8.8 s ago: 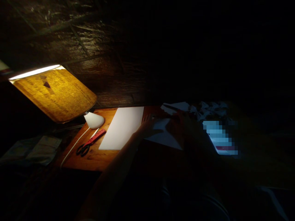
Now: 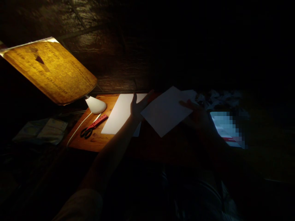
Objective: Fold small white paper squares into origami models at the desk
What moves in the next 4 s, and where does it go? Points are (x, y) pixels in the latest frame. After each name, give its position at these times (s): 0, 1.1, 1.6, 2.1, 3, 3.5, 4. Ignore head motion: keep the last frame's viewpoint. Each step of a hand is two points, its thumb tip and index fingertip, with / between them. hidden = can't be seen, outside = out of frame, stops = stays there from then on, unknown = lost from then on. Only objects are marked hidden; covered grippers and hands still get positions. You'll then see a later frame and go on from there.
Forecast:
small creased white paper sheet: hidden (167, 117) (170, 119) (172, 124) (172, 123) stops
left hand: (136, 89)/(153, 91) (159, 108)/(161, 98) (169, 119)/(176, 106) (171, 127)/(176, 118) (172, 128)/(175, 118) (172, 128)/(177, 121) (171, 128)/(178, 123)

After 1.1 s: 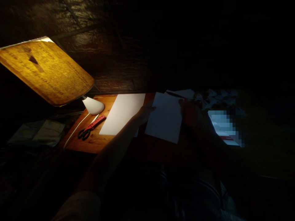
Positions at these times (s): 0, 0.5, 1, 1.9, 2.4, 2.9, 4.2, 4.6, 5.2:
small creased white paper sheet: (165, 117) (169, 119) (170, 123) (171, 122) (172, 123) (173, 123) (173, 123) (172, 124) (167, 124)
left hand: (157, 108)/(159, 97) (167, 119)/(174, 105) (170, 127)/(174, 118) (170, 128)/(174, 118) (170, 128)/(175, 120) (170, 128)/(176, 122) (169, 128)/(176, 122) (170, 129)/(176, 121) (164, 120)/(172, 122)

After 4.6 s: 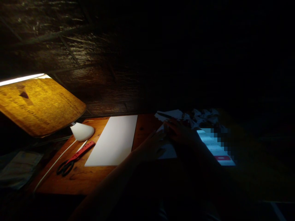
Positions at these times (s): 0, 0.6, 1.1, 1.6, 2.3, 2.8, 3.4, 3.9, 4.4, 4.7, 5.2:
small creased white paper sheet: (166, 145) (161, 145) (161, 145) (160, 145) (160, 144) (159, 144) (158, 147) (162, 145) (164, 137) (162, 133) (161, 134)
left hand: (164, 151)/(169, 142) (158, 143)/(166, 143) (156, 142)/(164, 143) (152, 141)/(157, 143) (143, 145)/(151, 142) (147, 145)/(150, 146) (152, 144)/(159, 145) (160, 161)/(170, 141) (153, 150)/(166, 139) (154, 147)/(166, 132) (159, 142)/(163, 139)
right hand: (170, 134)/(164, 122) (169, 137)/(164, 122) (168, 140)/(164, 121) (167, 141)/(163, 122) (166, 142)/(163, 121) (167, 141)/(161, 130) (170, 139)/(162, 132) (172, 139)/(167, 141) (169, 143)/(167, 142) (168, 153)/(167, 144) (170, 141)/(168, 140)

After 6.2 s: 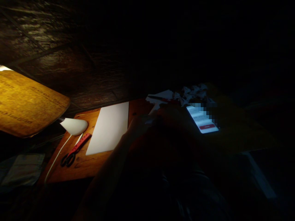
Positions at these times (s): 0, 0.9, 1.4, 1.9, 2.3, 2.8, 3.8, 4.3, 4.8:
small creased white paper sheet: (153, 116) (152, 116) (151, 117) (149, 119) (149, 119) (149, 120) (150, 124) (162, 133) (146, 106)
left hand: (153, 121)/(154, 120) (151, 123)/(154, 119) (152, 124)/(152, 119) (145, 127)/(144, 115) (139, 129)/(139, 118) (139, 129)/(140, 118) (128, 103)/(133, 104) (148, 120)/(148, 117) (141, 110)/(139, 108)
right hand: (159, 120)/(158, 119) (157, 120)/(154, 117) (162, 120)/(155, 116) (162, 120)/(156, 115) (161, 121)/(156, 115) (162, 121)/(153, 113) (157, 114)/(156, 117) (156, 107)/(158, 114) (154, 100)/(151, 102)

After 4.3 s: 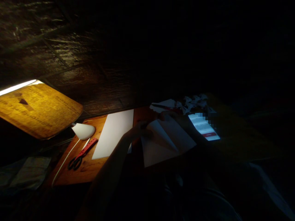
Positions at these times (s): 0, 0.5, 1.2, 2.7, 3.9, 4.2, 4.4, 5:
small creased white paper sheet: (165, 140) (151, 114) (152, 126) (156, 132) (152, 128) (154, 132) (156, 134) (157, 135)
left hand: (152, 127)/(152, 124) (146, 117)/(144, 115) (146, 118)/(143, 117) (143, 121)/(148, 121) (145, 119)/(141, 114) (152, 127)/(152, 115) (157, 132)/(158, 121) (158, 133)/(156, 122)
right hand: (159, 115)/(161, 121) (158, 109)/(155, 110) (157, 115)/(161, 121) (165, 113)/(161, 116) (163, 113)/(164, 117) (162, 118)/(161, 117) (161, 120)/(160, 117) (160, 122)/(157, 121)

